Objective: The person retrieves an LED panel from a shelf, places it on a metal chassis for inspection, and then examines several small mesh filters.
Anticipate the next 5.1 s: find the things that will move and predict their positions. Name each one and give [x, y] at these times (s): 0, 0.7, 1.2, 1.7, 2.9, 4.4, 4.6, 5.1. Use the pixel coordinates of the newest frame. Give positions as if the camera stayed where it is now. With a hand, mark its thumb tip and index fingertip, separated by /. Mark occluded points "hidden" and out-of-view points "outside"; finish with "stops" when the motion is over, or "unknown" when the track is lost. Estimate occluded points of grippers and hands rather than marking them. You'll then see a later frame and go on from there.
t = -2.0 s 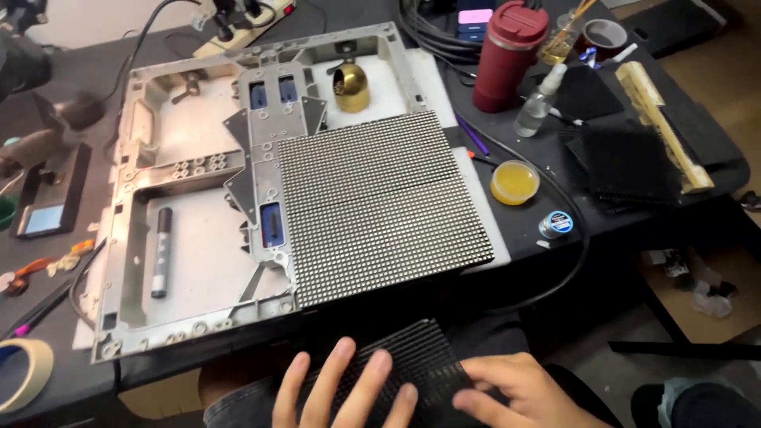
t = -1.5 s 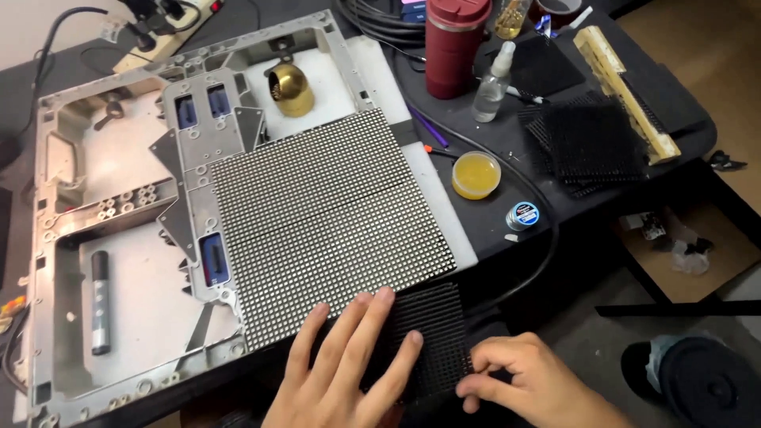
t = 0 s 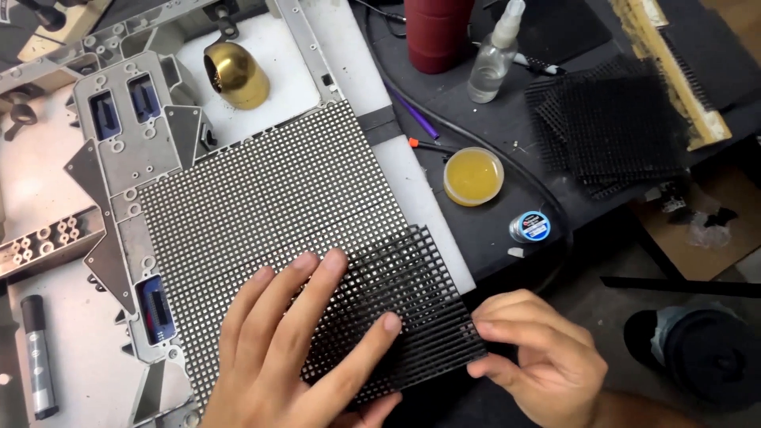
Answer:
black square plastic mesh: [390, 315] [395, 370] outside [430, 381] [354, 274] [343, 279] [346, 278] [336, 279]
left hand: [397, 398]/[393, 313] outside/[388, 381] unknown
right hand: [469, 369]/[481, 328] outside/[499, 389] outside outside [419, 344]/[431, 291] [400, 359]/[404, 311] [406, 359]/[404, 312] [392, 342]/[397, 315]

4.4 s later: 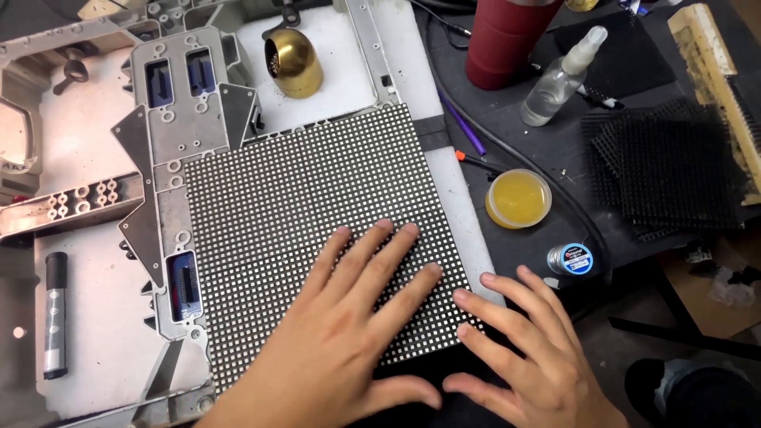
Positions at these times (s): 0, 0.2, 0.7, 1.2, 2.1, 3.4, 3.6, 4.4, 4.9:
black square plastic mesh: [398, 291] [404, 290] [399, 287] [398, 284] [391, 297] [380, 299] [381, 302] [384, 317] [382, 318]
left hand: [447, 398]/[433, 269] [470, 410]/[442, 261] [470, 406]/[435, 260] [472, 395]/[414, 242] outside/[422, 275] outside/[374, 288] outside/[370, 295] outside/[346, 335] [383, 410]/[347, 358]
right hand: [444, 383]/[458, 334] [454, 384]/[458, 335] [444, 365]/[453, 338] [447, 349]/[451, 341] [460, 373]/[444, 346] [410, 317]/[424, 308] [401, 324]/[415, 314] [397, 341]/[359, 297] [382, 361]/[358, 303]

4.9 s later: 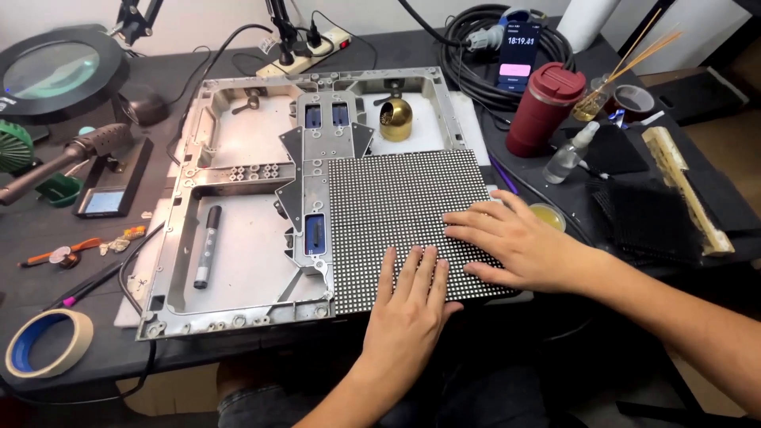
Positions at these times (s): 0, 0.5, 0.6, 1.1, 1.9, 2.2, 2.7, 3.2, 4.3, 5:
black square plastic mesh: [654, 220] [654, 220] [654, 220] [654, 220] [654, 220] [654, 220] [654, 220] [654, 220] [666, 212] [691, 209]
left hand: [461, 301]/[443, 260] [406, 242]/[413, 228] [399, 232]/[411, 219] [388, 167]/[397, 143] [436, 329]/[438, 270] [440, 341]/[444, 285] [456, 285]/[428, 236] [451, 283]/[434, 236] [488, 332]/[481, 316] [649, 356]/[656, 316]
right hand: [464, 268]/[451, 232] [451, 263]/[427, 226] [450, 261]/[427, 222] [444, 259]/[428, 206] [462, 280]/[436, 232] [463, 285]/[435, 238] [463, 292]/[440, 242] [474, 289]/[456, 244] [720, 238]/[726, 228] outside

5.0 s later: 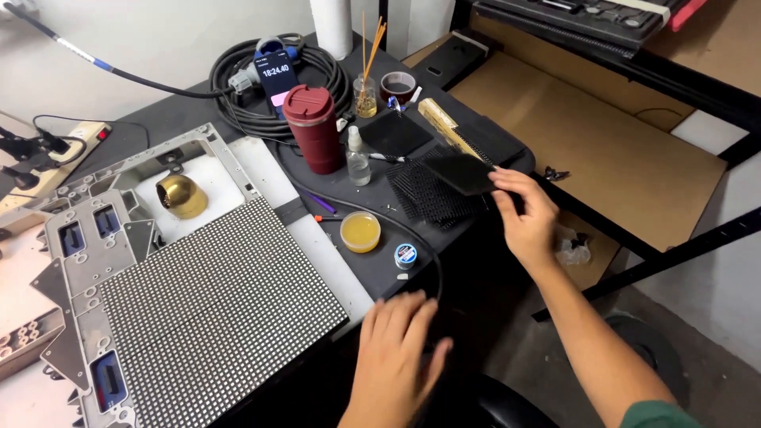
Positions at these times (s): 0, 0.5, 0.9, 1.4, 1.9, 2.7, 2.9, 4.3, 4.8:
black square plastic mesh: [461, 174] [454, 188] [451, 182] [452, 184] [455, 182] [450, 177] [456, 209] [451, 250] [450, 252]
left hand: [447, 341]/[435, 304] [461, 232]/[449, 179] [466, 221]/[459, 192] [471, 211]/[461, 191] [469, 205]/[464, 189] [463, 211]/[478, 194] [475, 264]/[489, 246] [469, 301]/[473, 295] [468, 302]/[470, 297]
right hand: [494, 187]/[493, 186] [498, 202]/[502, 189] [503, 196]/[505, 180] [504, 193]/[507, 181] [494, 195]/[504, 177] [531, 188]/[516, 175] [543, 208]/[499, 201] [503, 272]/[500, 257] [503, 273]/[498, 260]

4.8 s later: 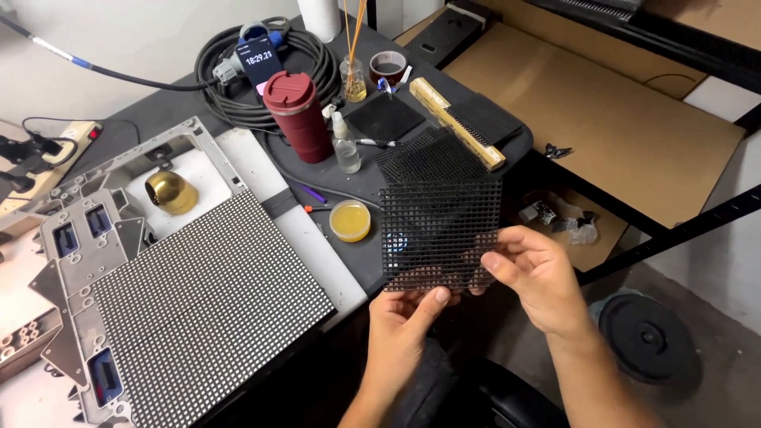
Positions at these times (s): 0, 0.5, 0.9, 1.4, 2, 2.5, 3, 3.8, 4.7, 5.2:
black square plastic mesh: [440, 235] [438, 234] [438, 235] [451, 234] [539, 277] [532, 278] [537, 284] [519, 264] hidden hidden
left hand: [446, 289]/[450, 283] [445, 287]/[450, 280] [445, 289]/[453, 280] [448, 301]/[450, 289] [476, 326]/[464, 310] [475, 332]/[477, 321] [470, 324]/[483, 318] [470, 316]/[468, 306] [354, 391]/[345, 363] outside
right hand: [484, 257]/[480, 244] [483, 256]/[477, 245] [482, 258]/[478, 245] [477, 270]/[463, 220] [500, 238]/[481, 274] [501, 241]/[475, 277] [480, 252]/[479, 281] [494, 243]/[475, 273] unknown

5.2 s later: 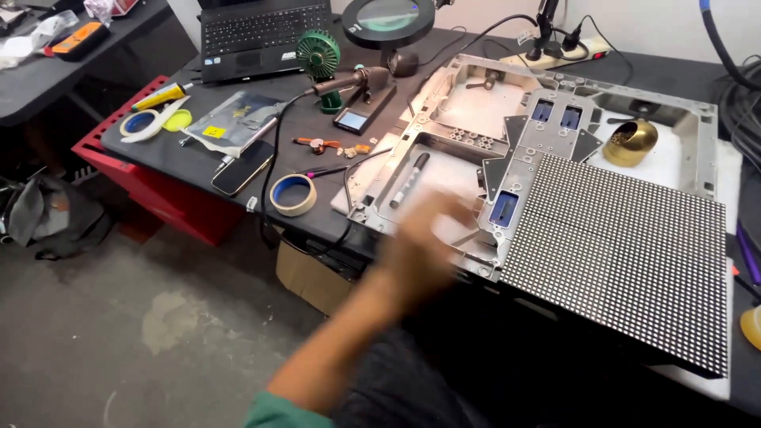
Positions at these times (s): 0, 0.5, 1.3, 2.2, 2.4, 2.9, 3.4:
black square plastic mesh: hidden hidden [687, 377] [672, 390] [671, 389] [674, 392] [673, 404]
thin black and magenta hand tool: [327, 171] [377, 209] [578, 365] [584, 398] [582, 399] [597, 403] [591, 422]
left hand: [478, 231]/[475, 209] [327, 173]/[322, 163] [571, 412]/[554, 392] [596, 416]/[626, 426] [609, 414]/[627, 424] [611, 420]/[628, 422] outside

